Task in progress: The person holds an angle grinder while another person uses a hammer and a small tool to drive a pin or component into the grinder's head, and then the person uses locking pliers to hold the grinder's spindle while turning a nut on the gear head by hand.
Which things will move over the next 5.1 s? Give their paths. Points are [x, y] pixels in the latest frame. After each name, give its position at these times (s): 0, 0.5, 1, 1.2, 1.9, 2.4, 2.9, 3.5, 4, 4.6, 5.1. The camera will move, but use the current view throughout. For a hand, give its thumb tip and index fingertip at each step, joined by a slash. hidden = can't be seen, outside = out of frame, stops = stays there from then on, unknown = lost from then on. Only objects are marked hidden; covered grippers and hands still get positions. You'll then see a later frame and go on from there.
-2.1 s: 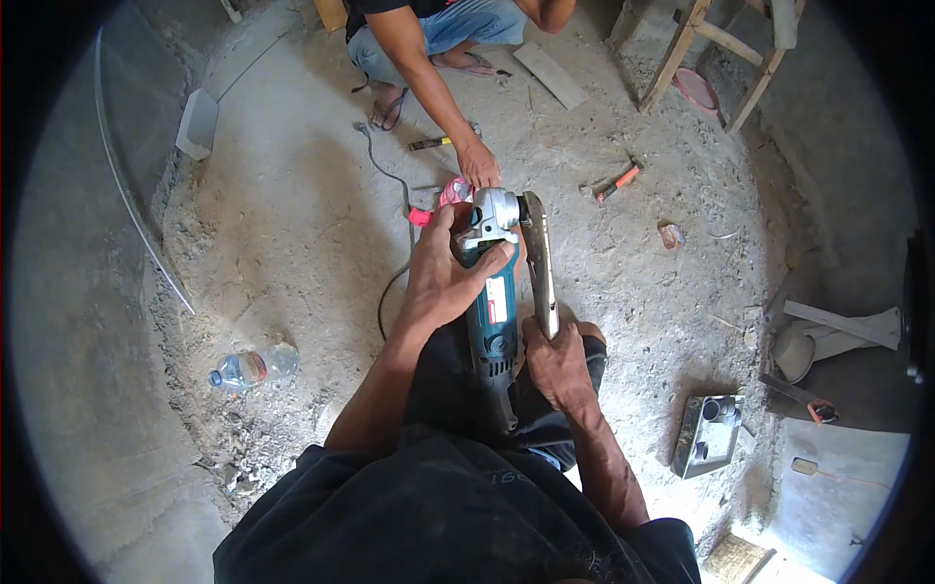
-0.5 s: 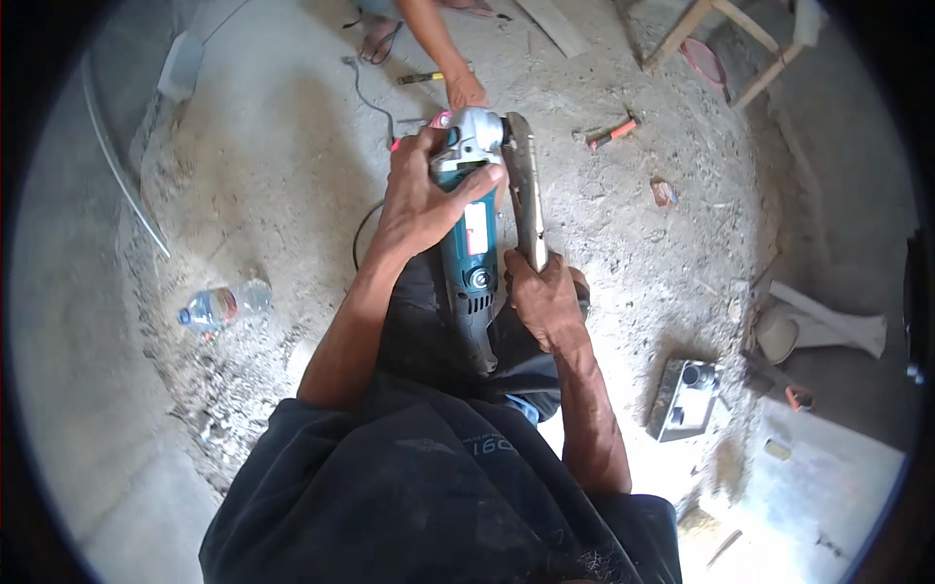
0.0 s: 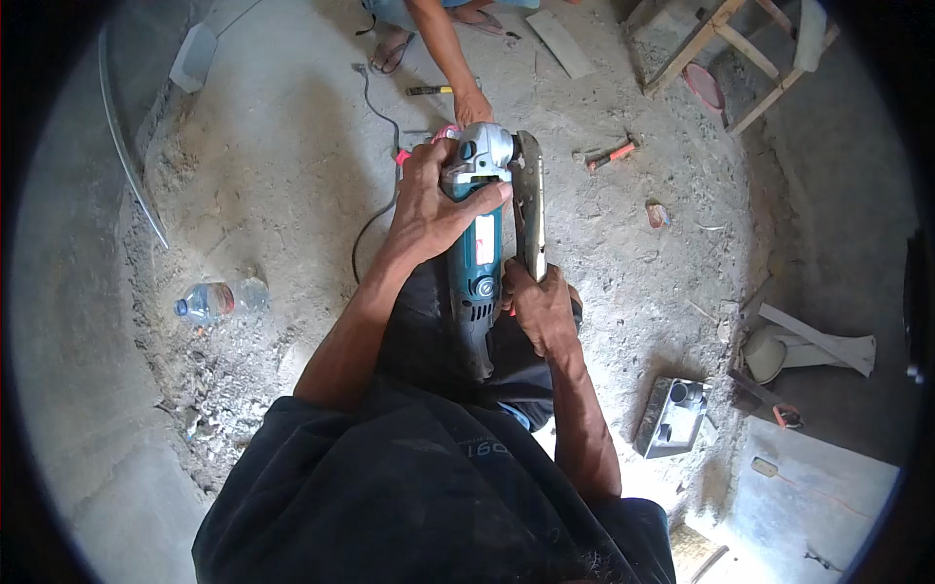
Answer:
teal angle grinder: [478, 239] [462, 236] [459, 239] [463, 250] [477, 257] [434, 248] [464, 203] [495, 207] [475, 205] [483, 228] [477, 229]
silver locking pliers: [532, 207] [514, 207] [519, 214] [522, 226] [550, 249] [493, 220] [516, 182] [535, 191] [507, 194] [522, 214] [537, 219]
left hand: [503, 193]/[468, 151] [447, 164]/[448, 144] [426, 148]/[455, 141] [430, 158]/[470, 140] [448, 187]/[505, 182] [385, 168]/[467, 172] [438, 106]/[501, 141] [494, 110]/[537, 154] [453, 104]/[516, 169] [476, 129]/[526, 176] [472, 122]/[522, 174]
right hand: [509, 266]/[508, 288] [501, 262]/[503, 271] [513, 271]/[511, 283] [512, 289]/[513, 295] [539, 319]/[537, 325] [482, 278]/[485, 278] [495, 238]/[491, 232] [501, 241]/[496, 227] [485, 227]/[480, 222] [494, 249]/[486, 275] [510, 266]/[495, 293]

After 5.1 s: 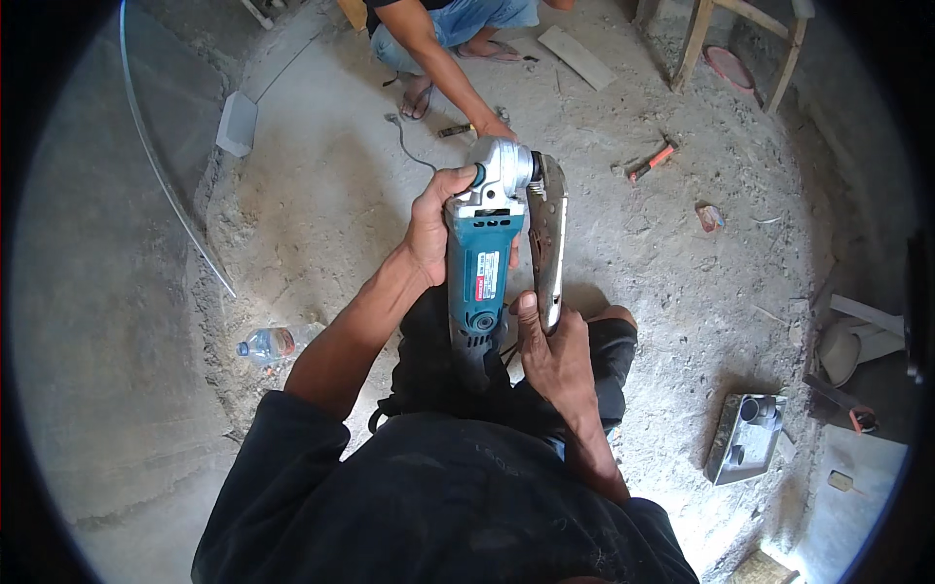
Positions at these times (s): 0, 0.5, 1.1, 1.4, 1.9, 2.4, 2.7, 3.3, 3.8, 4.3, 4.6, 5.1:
teal angle grinder: [481, 263] [476, 258] [478, 257] [479, 259] [475, 257] [478, 256] [472, 253] [462, 247] [466, 250] [484, 256] [485, 254] [492, 244]
silver locking pliers: [549, 244] [544, 241] [543, 235] [541, 233] [535, 232] [537, 230] [525, 225] [512, 219] [514, 195] [536, 193] [541, 195] [551, 186]
left hand: [454, 161]/[520, 201] [444, 161]/[514, 193] [444, 160]/[513, 192] [447, 163]/[517, 199] [450, 165]/[516, 198] [449, 164]/[517, 201] [441, 160]/[511, 196] [429, 157]/[455, 159] [563, 303]/[522, 260] [587, 304]/[542, 264] [585, 310]/[545, 269] [587, 304]/[554, 263]
right hand: [522, 296]/[520, 325] [517, 290]/[527, 322] [515, 282]/[522, 313] [511, 275]/[512, 300] [502, 281]/[504, 273] [502, 276]/[506, 268] [495, 273]/[498, 256] [499, 271]/[501, 266] [495, 273]/[503, 253] [521, 293]/[524, 294] [514, 286]/[518, 274] [523, 279]/[526, 265]

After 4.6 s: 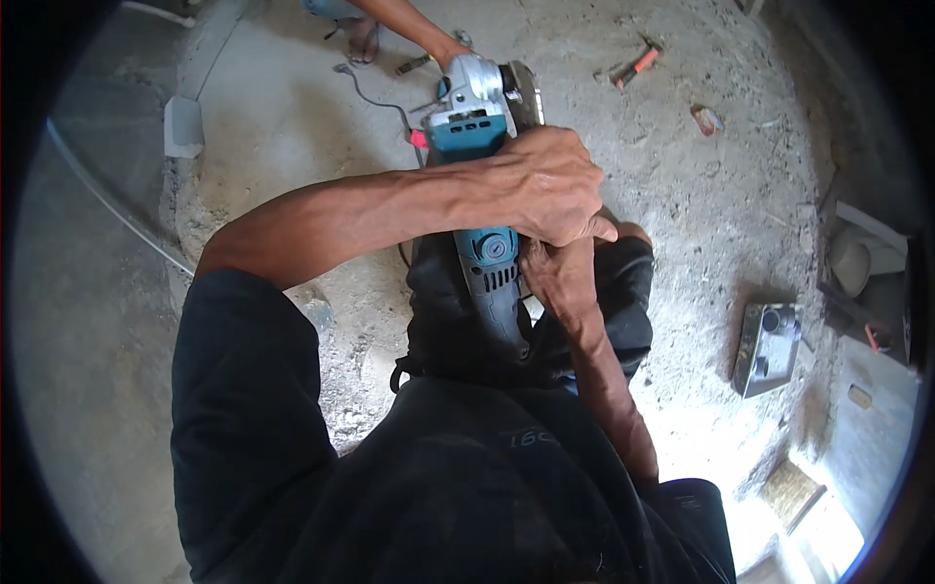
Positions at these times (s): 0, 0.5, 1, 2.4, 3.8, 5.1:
teal angle grinder: [479, 194] [484, 181] [489, 177] [465, 207] [477, 206] [565, 217]
silver locking pliers: [533, 118] [543, 106] [554, 94] [519, 165] [526, 135] [616, 118]
left hand: [607, 245]/[552, 202] [607, 237]/[562, 194] [630, 212]/[605, 163] [394, 121]/[502, 124] [392, 104]/[514, 128] [513, 114]/[608, 134]
right hand: [519, 225]/[520, 210] [527, 214]/[526, 197] [525, 195]/[532, 194] [526, 224]/[532, 213] [527, 173]/[532, 176] [581, 60]/[585, 87]

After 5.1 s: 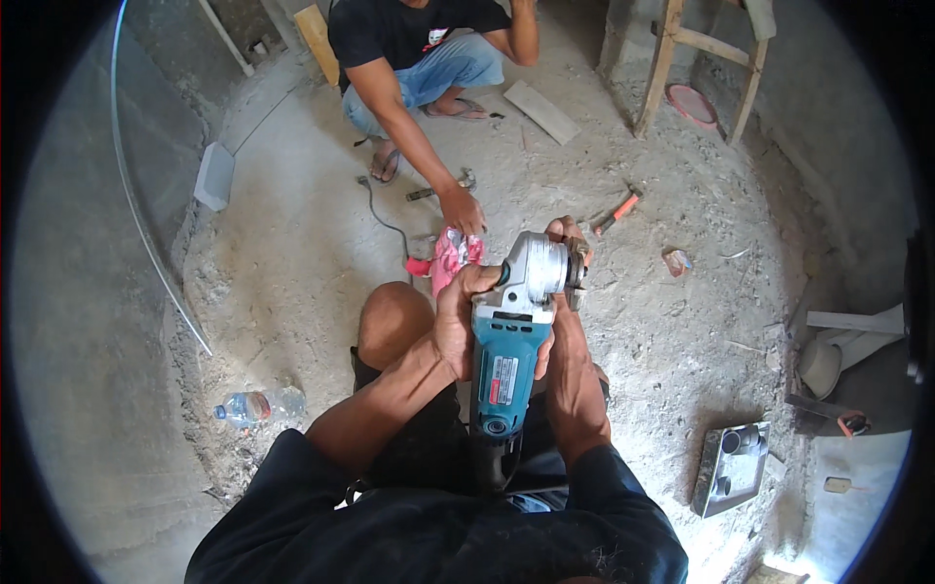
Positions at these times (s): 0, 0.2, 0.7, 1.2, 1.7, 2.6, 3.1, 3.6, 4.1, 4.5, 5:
teal angle grinder: [507, 353] [511, 368] [506, 359] [486, 308] [465, 286] [458, 295] [455, 312] [455, 320] stops
silver locking pliers: [576, 269] [580, 275] [578, 267] [536, 218] [502, 199] [496, 218] [480, 227] [479, 234] stops
left hand: [477, 268]/[552, 287] [483, 286]/[558, 302] [471, 276]/[552, 291] [442, 217]/[518, 249] [411, 208]/[482, 221] [407, 218]/[471, 225] [410, 239]/[471, 247] [408, 247]/[466, 258] [404, 252]/[464, 263] [404, 254]/[460, 262] [398, 252]/[459, 258]
right hand: [551, 216]/[554, 240] [561, 215]/[561, 236] [557, 203]/[562, 224] [501, 213]/[512, 213] [471, 206]/[472, 196] [465, 229]/[464, 215] [516, 371]/[488, 368] [448, 402]/[496, 375] [445, 401]/[491, 371] [446, 399]/[489, 367] [445, 397]/[486, 364]

